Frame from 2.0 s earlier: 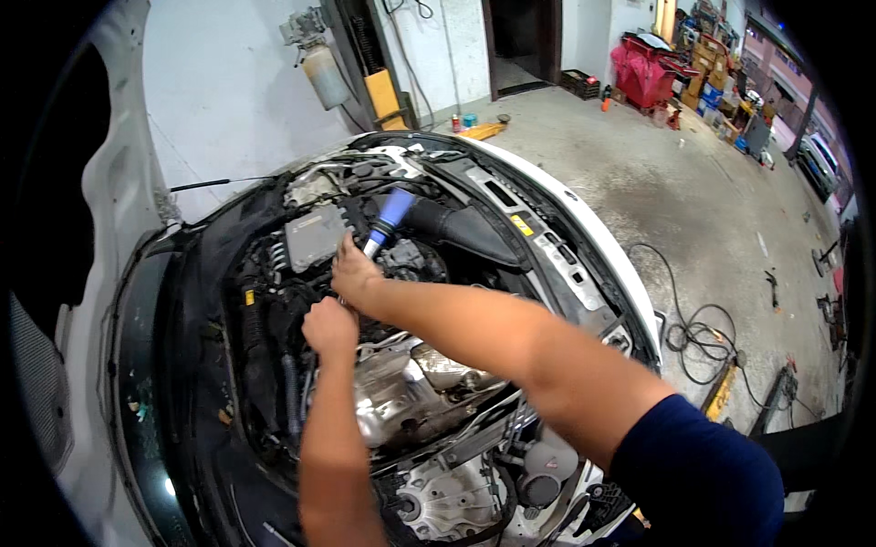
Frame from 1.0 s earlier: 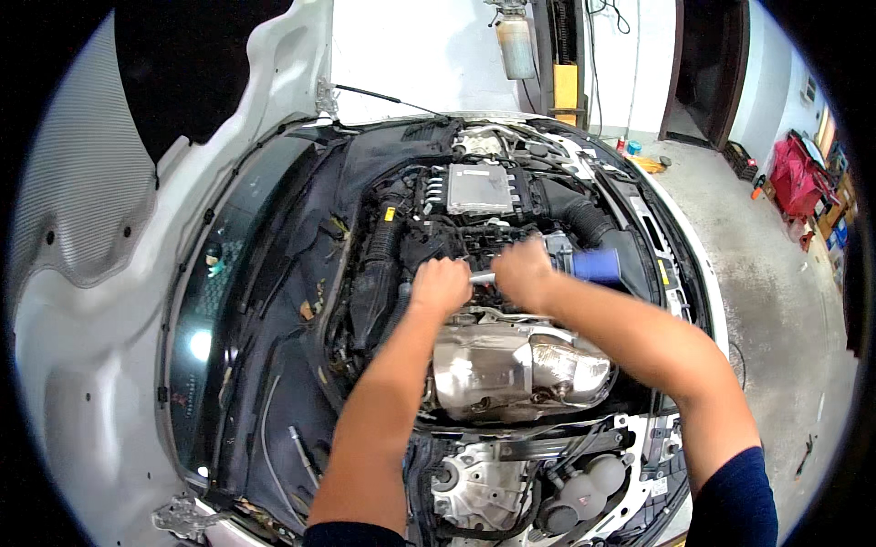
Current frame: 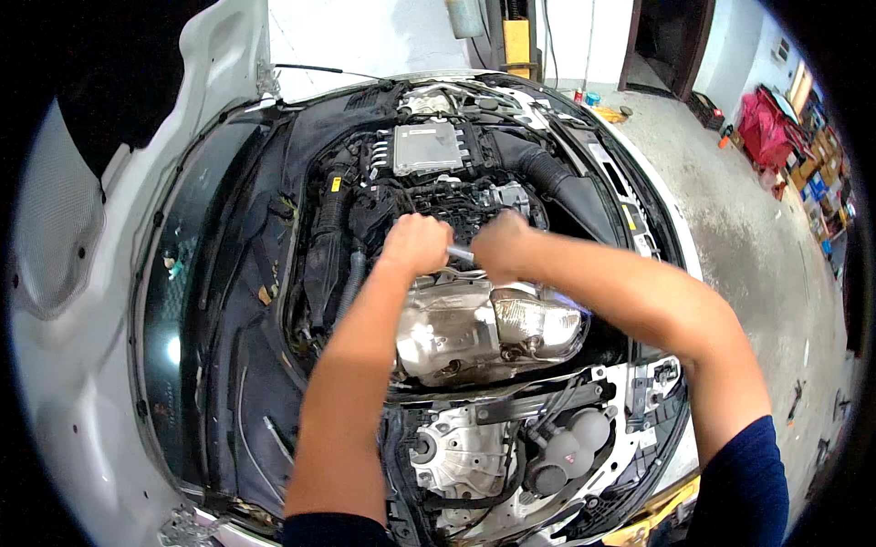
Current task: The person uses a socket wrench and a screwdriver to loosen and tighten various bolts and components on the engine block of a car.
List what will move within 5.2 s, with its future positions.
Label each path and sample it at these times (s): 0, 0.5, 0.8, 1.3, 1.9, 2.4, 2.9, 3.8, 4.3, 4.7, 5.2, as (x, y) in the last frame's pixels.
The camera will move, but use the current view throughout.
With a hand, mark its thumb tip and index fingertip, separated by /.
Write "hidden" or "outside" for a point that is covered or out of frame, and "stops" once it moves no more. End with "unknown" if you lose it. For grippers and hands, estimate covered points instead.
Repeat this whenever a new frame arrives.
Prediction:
blue-handled torque wrench with socket extension: (504, 269) (509, 244) (497, 251) (495, 302) (493, 262) (399, 166) (442, 327) (568, 254) (540, 322) (549, 317) (403, 174)
left hand: (445, 261)/(440, 255) (438, 237)/(432, 234) (434, 233)/(425, 230) (432, 248)/(427, 241) (434, 219)/(405, 218) (466, 230)/(466, 228) (476, 236)/(474, 231) (319, 368)/(296, 367) (312, 384)/(296, 378) (312, 385)/(297, 379) unknown
right hand: (502, 274)/(499, 261) (471, 253)/(468, 241) (449, 260)/(441, 249) (452, 267)/(453, 261) (458, 258)/(464, 252) (419, 191)/(400, 192) (436, 345)/(416, 310) (561, 261)/(574, 244) (539, 344)/(545, 300) (504, 271)/(520, 264) (445, 256)/(429, 223)

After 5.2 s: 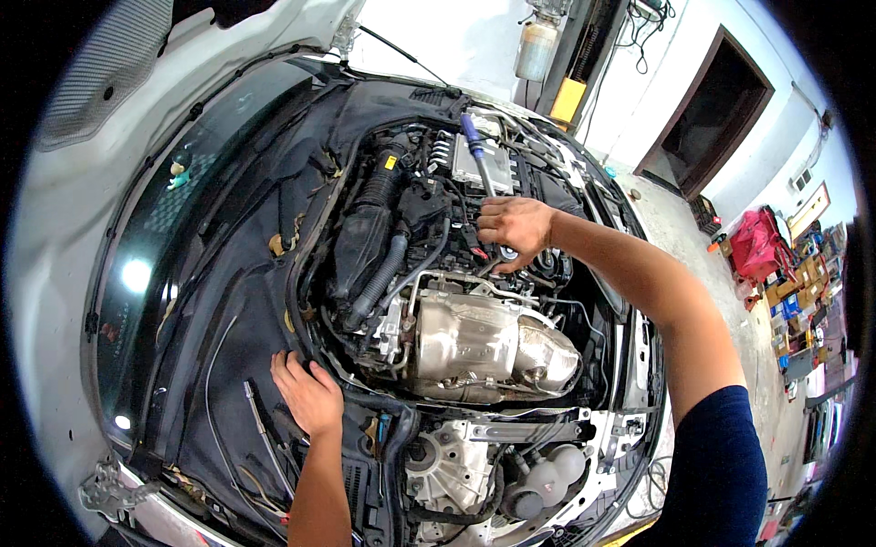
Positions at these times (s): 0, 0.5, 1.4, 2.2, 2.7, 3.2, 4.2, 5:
blue-handled torque wrench with socket extension: (486, 181) (523, 322) (526, 258) (482, 184) (510, 184) (565, 239) (515, 256) (511, 187)
right hand: (498, 269)/(492, 234) (467, 230)/(495, 231) (453, 253)/(476, 238) (477, 255)/(487, 240) (489, 254)/(508, 242) (520, 266)/(537, 261) (438, 250)/(463, 241) (482, 247)/(500, 244)

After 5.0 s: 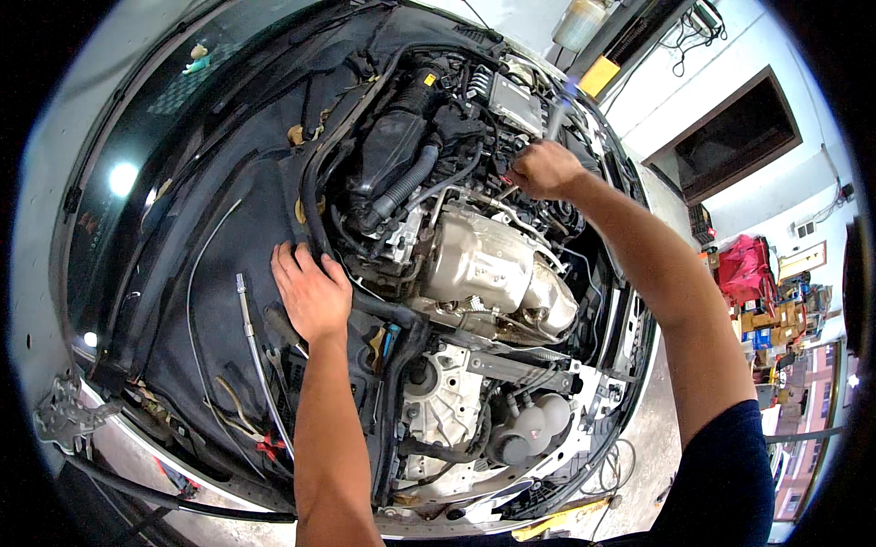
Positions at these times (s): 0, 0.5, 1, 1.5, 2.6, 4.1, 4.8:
blue-handled torque wrench with socket extension: (553, 126) (571, 140) (586, 165) (583, 190) (572, 181) (560, 129) (470, 240)
left hand: (323, 256)/(301, 245) (322, 254)/(302, 243) (320, 260)/(299, 249) (313, 257)/(293, 246) (312, 260)/(292, 250) (318, 258)/(298, 247) (398, 336)/(422, 337)
right hand: (514, 175)/(530, 178) (535, 195)/(548, 190) (512, 180)/(533, 183) (490, 175)/(506, 173) (483, 170)/(492, 167) (515, 181)/(523, 179) (499, 152)/(500, 159)

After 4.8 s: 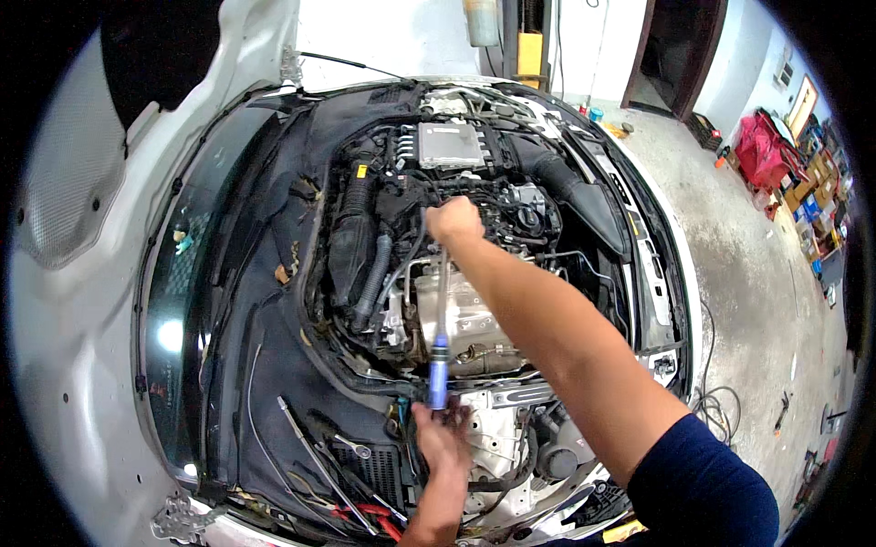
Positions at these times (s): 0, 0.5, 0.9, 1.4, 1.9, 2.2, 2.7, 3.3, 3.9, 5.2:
blue-handled torque wrench with socket extension: (442, 304) (400, 196) (547, 267) (496, 318) (413, 236) (324, 207) (533, 272) (400, 289) (332, 222) (503, 324)
left hand: (412, 403)/(437, 396) (358, 143)/(346, 146) (600, 293)/(593, 273) (509, 380)/(504, 357) (348, 206)/(334, 199) (316, 163)/(307, 167) (590, 321)/(592, 297) (372, 358)/(362, 323) (349, 186)/(321, 194) (524, 369)/(516, 351)
right hand: (434, 214)/(444, 215) (443, 220)/(450, 241) (589, 394)/(589, 376) (622, 376)/(639, 358) (628, 353)/(644, 341) (618, 355)/(635, 341) stops

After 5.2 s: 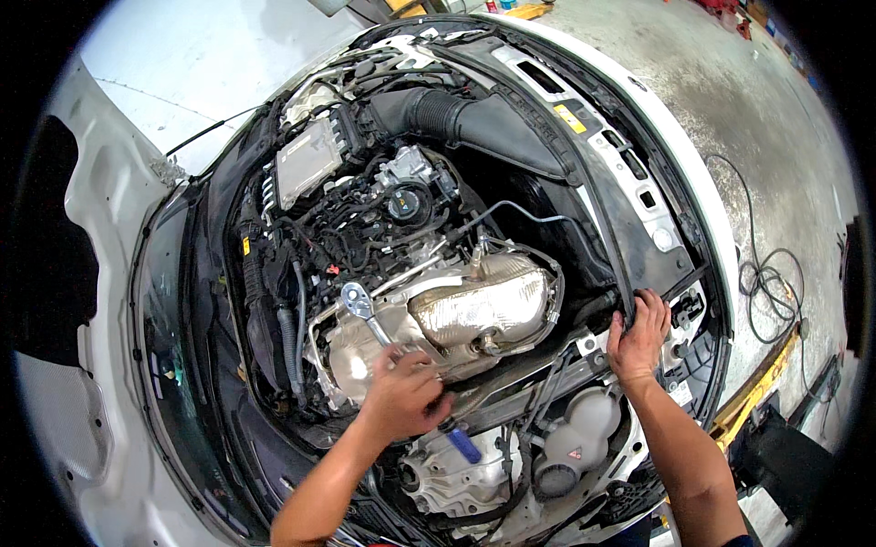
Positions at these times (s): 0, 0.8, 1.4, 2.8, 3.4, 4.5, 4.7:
blue-handled torque wrench with socket extension: (405, 372) (279, 319) (251, 249) (340, 246) (301, 246) (343, 237) (362, 225)
left hand: (452, 412)/(431, 400) (253, 341)/(255, 317) (255, 242)/(243, 237) (358, 241)/(336, 227) (324, 415)/(292, 404) (323, 277)/(305, 235) (354, 282)/(323, 247)
right hand: (618, 317)/(635, 298) (618, 316)/(634, 296) (617, 314)/(633, 295) (308, 276)/(325, 250) (296, 274)/(313, 249) (358, 276)/(314, 249) (382, 257)/(333, 212)

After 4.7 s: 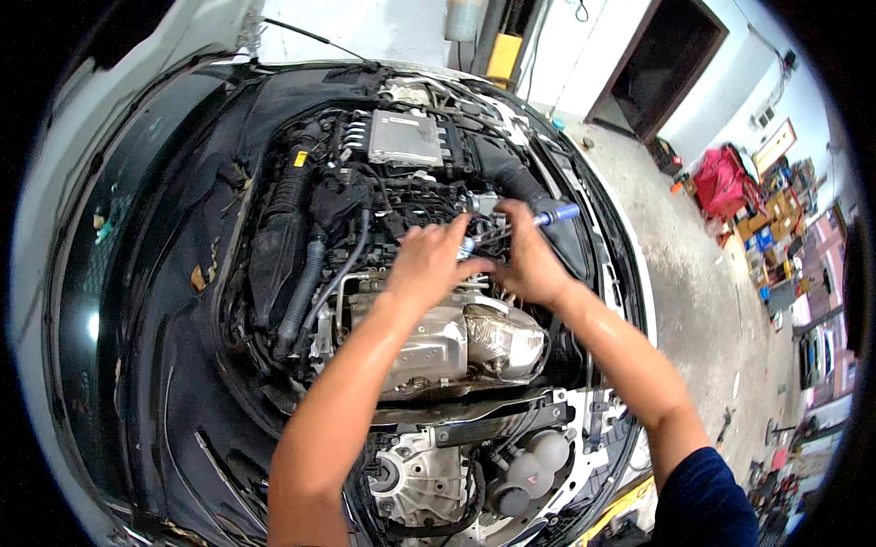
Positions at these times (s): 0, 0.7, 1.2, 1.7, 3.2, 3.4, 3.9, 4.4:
blue-handled torque wrench with socket extension: (517, 228) (498, 278) (421, 171) (484, 222) (452, 175) (461, 193) (440, 180) (442, 113)
left hand: (485, 262)/(464, 219) (419, 269)/(414, 257) (415, 214)/(400, 221) (416, 236)/(407, 235) (400, 214)/(389, 212) (405, 225)/(394, 225) (412, 226)/(397, 232) (417, 175)/(399, 189)
right hand: (493, 258)/(499, 204) (553, 298)/(564, 293) (460, 124)/(458, 122) (536, 226)/(542, 217) (506, 161)/(511, 150) (506, 178)/(513, 165) (486, 156)/(486, 144) (499, 82)/(494, 72)

